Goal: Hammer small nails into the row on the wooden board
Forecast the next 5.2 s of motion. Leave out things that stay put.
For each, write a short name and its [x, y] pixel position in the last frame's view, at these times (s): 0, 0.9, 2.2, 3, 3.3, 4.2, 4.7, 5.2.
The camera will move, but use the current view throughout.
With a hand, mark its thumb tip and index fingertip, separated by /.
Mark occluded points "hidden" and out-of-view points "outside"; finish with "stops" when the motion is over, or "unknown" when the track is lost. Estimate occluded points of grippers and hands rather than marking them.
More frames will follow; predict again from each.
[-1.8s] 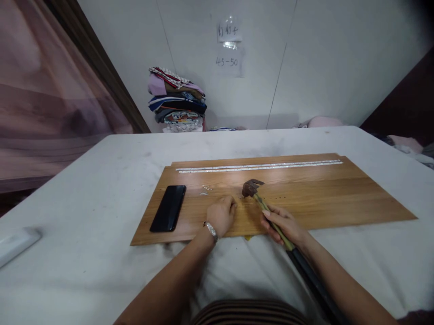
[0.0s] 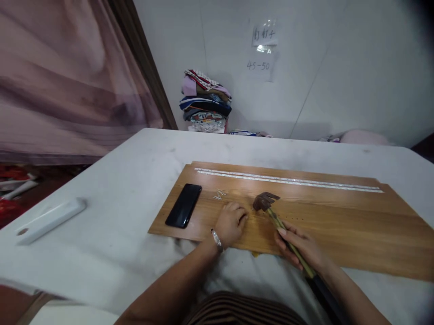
claw hammer with yellow and black handle: [311, 273] [308, 271] [311, 276] [312, 274] [316, 277] [321, 276] [325, 278] [328, 280]
left hand: [225, 218]/[228, 219] [188, 201]/[191, 198] [192, 201]/[193, 202] [193, 205]/[194, 206] [195, 208]/[199, 205] [196, 209]/[203, 207] [199, 206]/[197, 211] [200, 205]/[199, 208]
right hand: [257, 231]/[260, 244] [257, 233]/[260, 245] [258, 233]/[260, 245] [259, 232]/[260, 242] [260, 232]/[261, 242] [265, 231]/[265, 239] [267, 230]/[265, 234] [268, 230]/[263, 229]

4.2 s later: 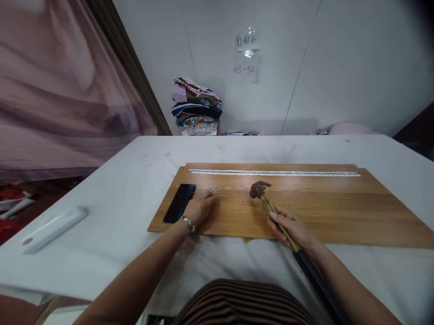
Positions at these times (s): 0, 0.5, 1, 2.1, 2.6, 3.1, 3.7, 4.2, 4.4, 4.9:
claw hammer with yellow and black handle: [296, 247] [299, 248] [302, 250] [304, 248] [304, 249] [303, 250] [304, 255] stops
left hand: [190, 204]/[196, 203] [192, 202]/[191, 207] [194, 200]/[193, 204] [227, 200]/[231, 202] [229, 202]/[231, 204] [231, 203]/[234, 204] [214, 201]/[216, 204] [207, 205]/[209, 206] [209, 208]/[211, 204] [210, 210]/[212, 204]

